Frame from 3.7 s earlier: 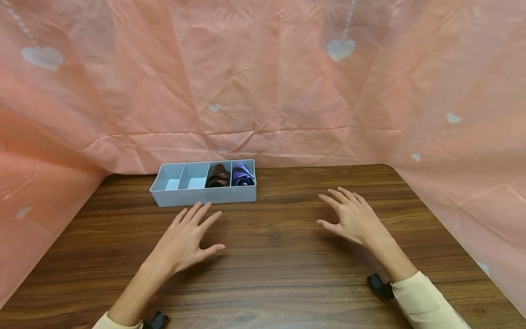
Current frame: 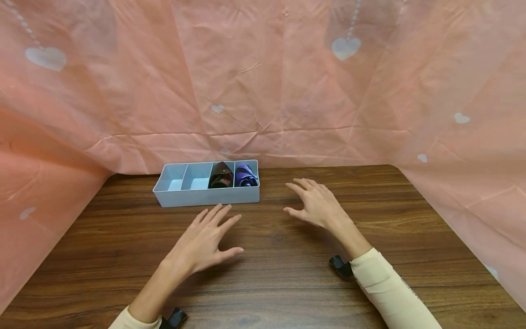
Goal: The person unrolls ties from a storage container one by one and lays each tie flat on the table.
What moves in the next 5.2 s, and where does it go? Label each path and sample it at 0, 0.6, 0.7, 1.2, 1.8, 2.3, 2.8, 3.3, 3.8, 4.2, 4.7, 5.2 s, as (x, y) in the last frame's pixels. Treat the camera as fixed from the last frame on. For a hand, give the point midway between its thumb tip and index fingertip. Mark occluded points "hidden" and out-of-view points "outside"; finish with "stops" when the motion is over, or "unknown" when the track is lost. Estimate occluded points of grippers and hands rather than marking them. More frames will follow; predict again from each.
right hand: (291, 196) (287, 194) (286, 194) (281, 193) (277, 192) (274, 190) (269, 188) (265, 188) (260, 186) (259, 182) (256, 178) (255, 175)

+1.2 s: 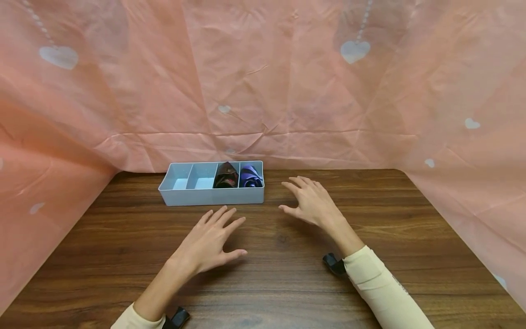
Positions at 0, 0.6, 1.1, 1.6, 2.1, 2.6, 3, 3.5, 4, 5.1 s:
right hand: (286, 195) (282, 193) (279, 191) (273, 190) (269, 189) (264, 187) (263, 183) (261, 179) (260, 176) (256, 174)

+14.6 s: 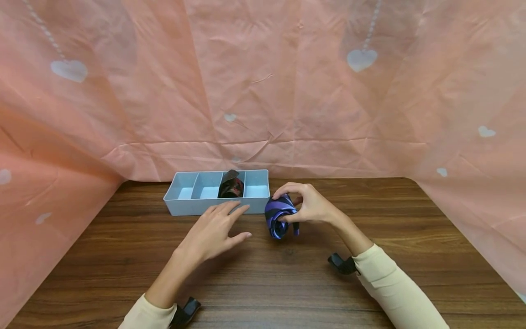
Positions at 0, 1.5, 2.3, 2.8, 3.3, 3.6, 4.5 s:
left hand: (254, 220) (271, 217) (279, 219) (282, 218) (279, 216) (278, 216) (273, 218)
right hand: (281, 209) (277, 216) stops

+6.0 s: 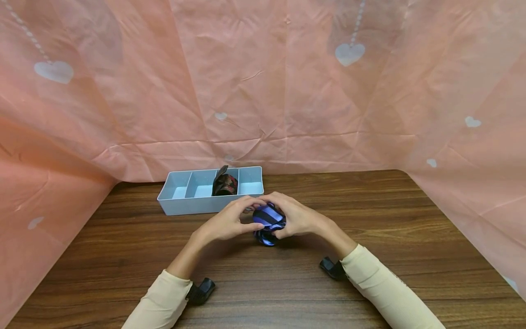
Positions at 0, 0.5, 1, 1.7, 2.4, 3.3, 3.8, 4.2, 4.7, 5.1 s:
purple and black striped tie: (269, 223) (269, 223) (268, 223) (266, 224) (264, 225) (255, 229) stops
left hand: (269, 216) (265, 217) (263, 219) (261, 221) (248, 222) (228, 218) (224, 224) stops

